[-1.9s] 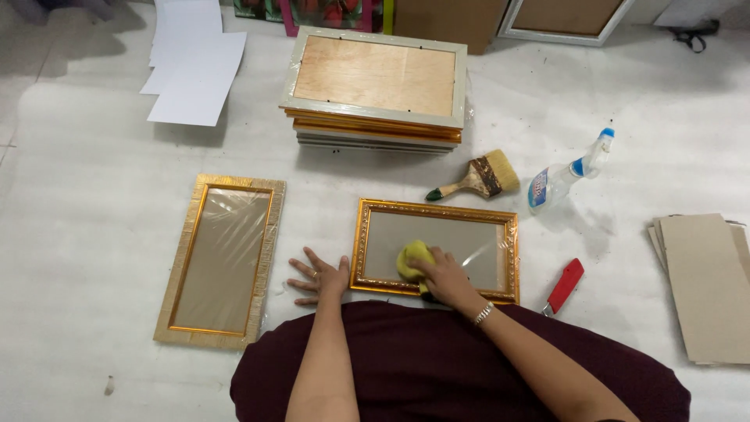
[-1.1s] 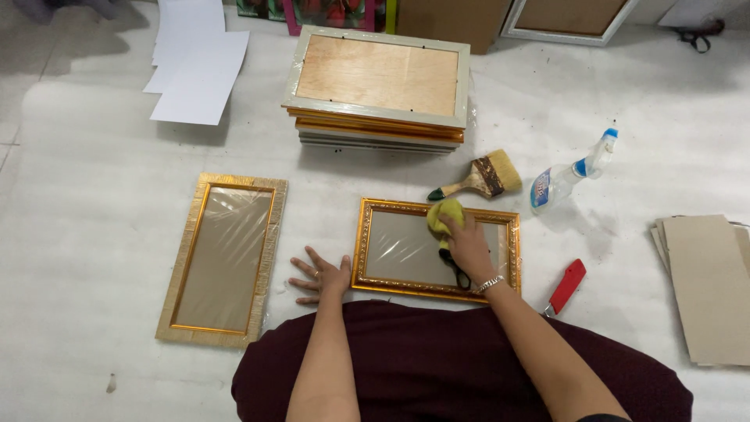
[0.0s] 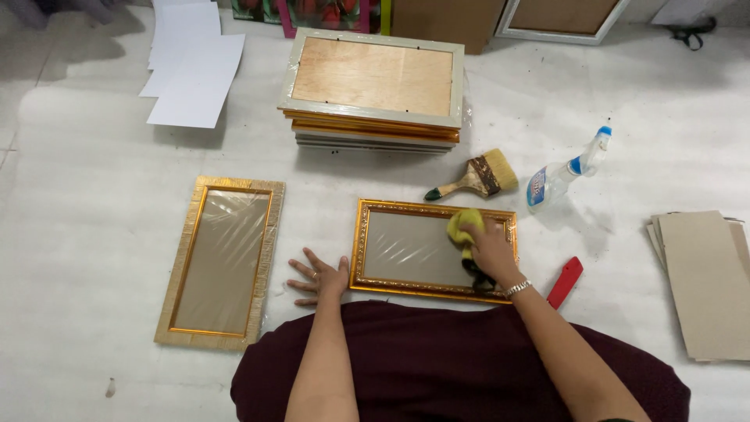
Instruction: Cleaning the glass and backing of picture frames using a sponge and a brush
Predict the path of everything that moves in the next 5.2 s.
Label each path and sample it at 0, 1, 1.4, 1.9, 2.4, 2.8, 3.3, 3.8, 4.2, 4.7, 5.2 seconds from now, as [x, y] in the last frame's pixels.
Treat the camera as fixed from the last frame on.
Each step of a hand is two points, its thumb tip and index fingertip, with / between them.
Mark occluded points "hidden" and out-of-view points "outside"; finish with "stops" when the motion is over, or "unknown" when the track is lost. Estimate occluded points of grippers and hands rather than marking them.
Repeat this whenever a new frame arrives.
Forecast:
yellow sponge with black strap: [465, 226] [482, 232] [485, 265] [487, 213] [485, 274] [494, 204] [461, 278] [471, 201] [422, 266] [431, 205] [389, 271]
right hand: [475, 245]/[461, 227] [490, 249]/[487, 235] [498, 279]/[488, 266] [494, 228]/[487, 211] [501, 286]/[486, 271] [498, 220]/[496, 204] [474, 295]/[464, 282] [473, 217]/[472, 198] [436, 281]/[424, 270] [441, 216]/[434, 205] [406, 288]/[386, 276]

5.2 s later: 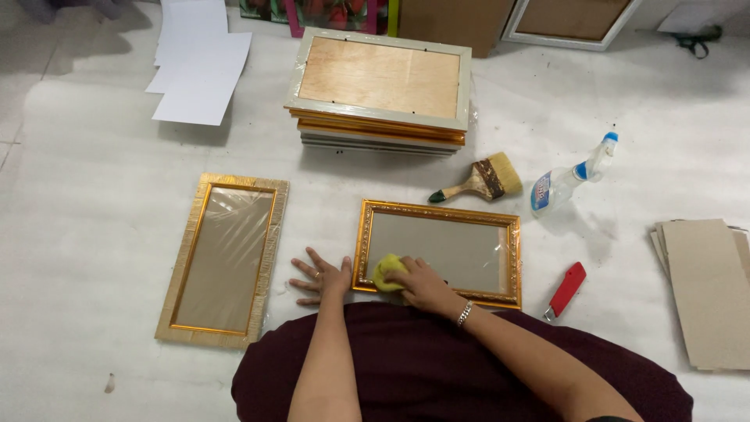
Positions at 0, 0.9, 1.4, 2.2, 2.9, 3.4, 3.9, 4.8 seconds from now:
yellow sponge with black strap: [390, 273] [374, 272] [378, 198] [384, 221] [427, 272] [454, 218] [465, 249] [492, 258]
left hand: [344, 257]/[307, 250] [343, 256]/[306, 250] [344, 256]/[307, 250] [344, 256]/[306, 250] [364, 264]/[350, 261] [367, 265]/[361, 263] [372, 271]/[359, 259] [372, 272]/[359, 260]
right hand: [407, 290]/[387, 278] [391, 287]/[373, 277] [383, 213]/[373, 198] [386, 233]/[380, 224] [438, 291]/[420, 275] [461, 235]/[446, 215] [471, 264]/[457, 246] [505, 277]/[489, 257]

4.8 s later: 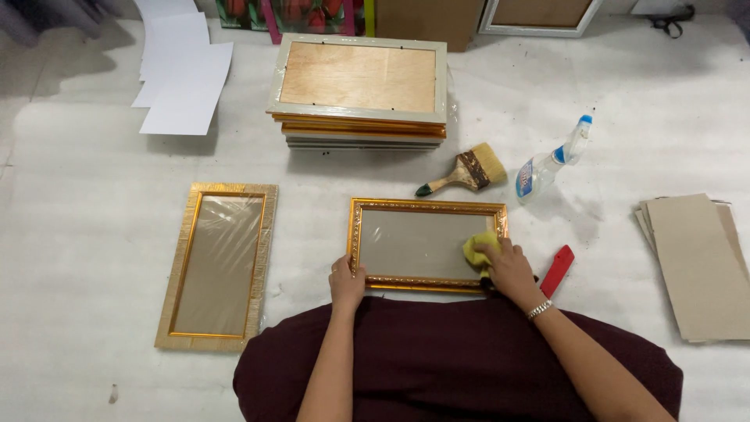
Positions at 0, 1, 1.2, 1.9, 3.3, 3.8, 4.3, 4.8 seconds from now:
yellow sponge with black strap: [480, 249] [485, 272] [481, 235] [479, 241] [464, 269] [448, 205] [414, 248] [401, 219]
right hand: [495, 266]/[478, 247] [499, 290]/[487, 276] [493, 252]/[483, 236] [492, 257]/[482, 243] [478, 286]/[464, 272] [454, 223]/[447, 204] [425, 261]/[412, 248] [410, 235]/[397, 220]

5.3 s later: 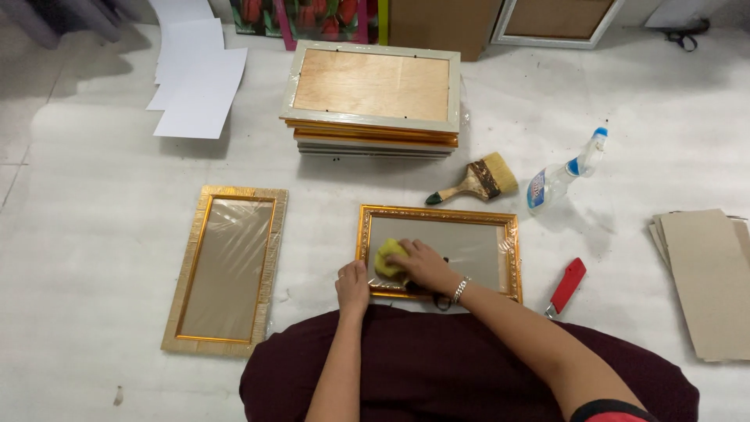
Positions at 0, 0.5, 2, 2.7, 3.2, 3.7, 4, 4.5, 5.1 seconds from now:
yellow sponge with black strap: [391, 258] [383, 244] [372, 289] [380, 207] [510, 220] [421, 222] [355, 243] [463, 250] [412, 279]
left hand: [363, 262]/[361, 263] [359, 259]/[357, 261] [343, 256]/[350, 260] stops
right hand: [397, 270]/[390, 258] [396, 260]/[377, 245] [388, 302]/[368, 293] [385, 219]/[375, 206] [510, 238]/[509, 215] [424, 239]/[416, 215] [366, 259]/[348, 245] [472, 265]/[457, 252] [426, 293]/[413, 282]

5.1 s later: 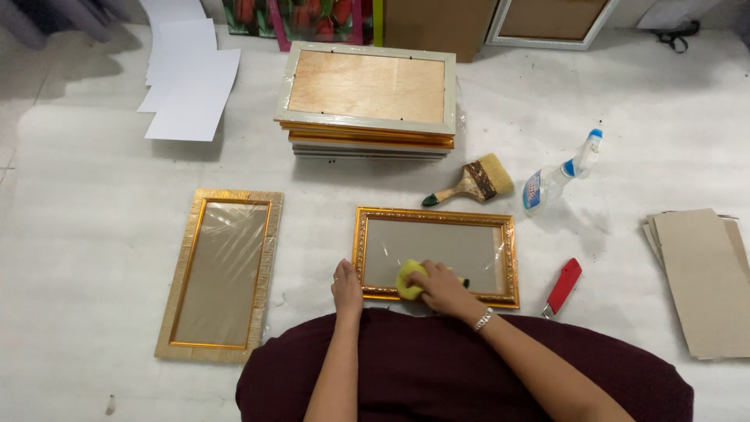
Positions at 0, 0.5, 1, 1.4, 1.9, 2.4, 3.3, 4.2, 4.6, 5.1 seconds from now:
yellow sponge with black strap: [410, 279] [385, 284] [482, 274] [370, 254] [465, 237] [393, 235] [481, 217] [476, 241] [457, 226] [431, 258]
right hand: [424, 293]/[412, 282] [404, 298]/[387, 289] [494, 284]/[482, 276] [382, 272]/[366, 257] [473, 256]/[459, 234] [400, 255]/[388, 233] [487, 233]/[481, 210] [487, 258]/[475, 240] [465, 244]/[451, 224] [443, 270]/[426, 258]

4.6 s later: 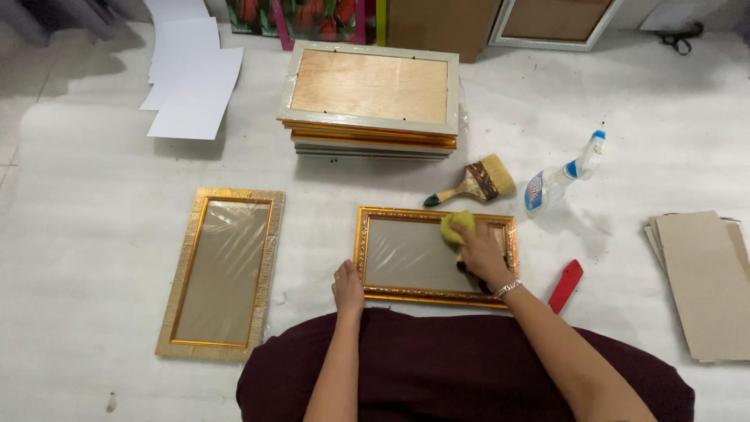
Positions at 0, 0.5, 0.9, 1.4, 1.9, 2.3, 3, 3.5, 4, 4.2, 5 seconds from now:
yellow sponge with black strap: [458, 227] [432, 260] [434, 214] [403, 264] [378, 251] [371, 276] [360, 251] [377, 270] [369, 252] [392, 261] [422, 255]
left hand: [344, 259]/[351, 262] [344, 260]/[351, 263] [344, 261]/[352, 264] [346, 261]/[353, 264] [343, 259]/[351, 262] [339, 259]/[349, 261] [340, 259]/[347, 260] [413, 268]/[381, 255] [374, 273]/[385, 258] [394, 281]/[409, 262] [423, 276]/[435, 265]
right hand: [467, 246]/[453, 226] [444, 272]/[427, 260] [438, 233]/[430, 212] [418, 276]/[398, 264] [394, 267]/[373, 253] [379, 286]/[367, 279] [368, 271]/[354, 253] [439, 267]/[439, 245] [524, 276]/[529, 263] [519, 273]/[520, 260] [532, 268]/[529, 258]

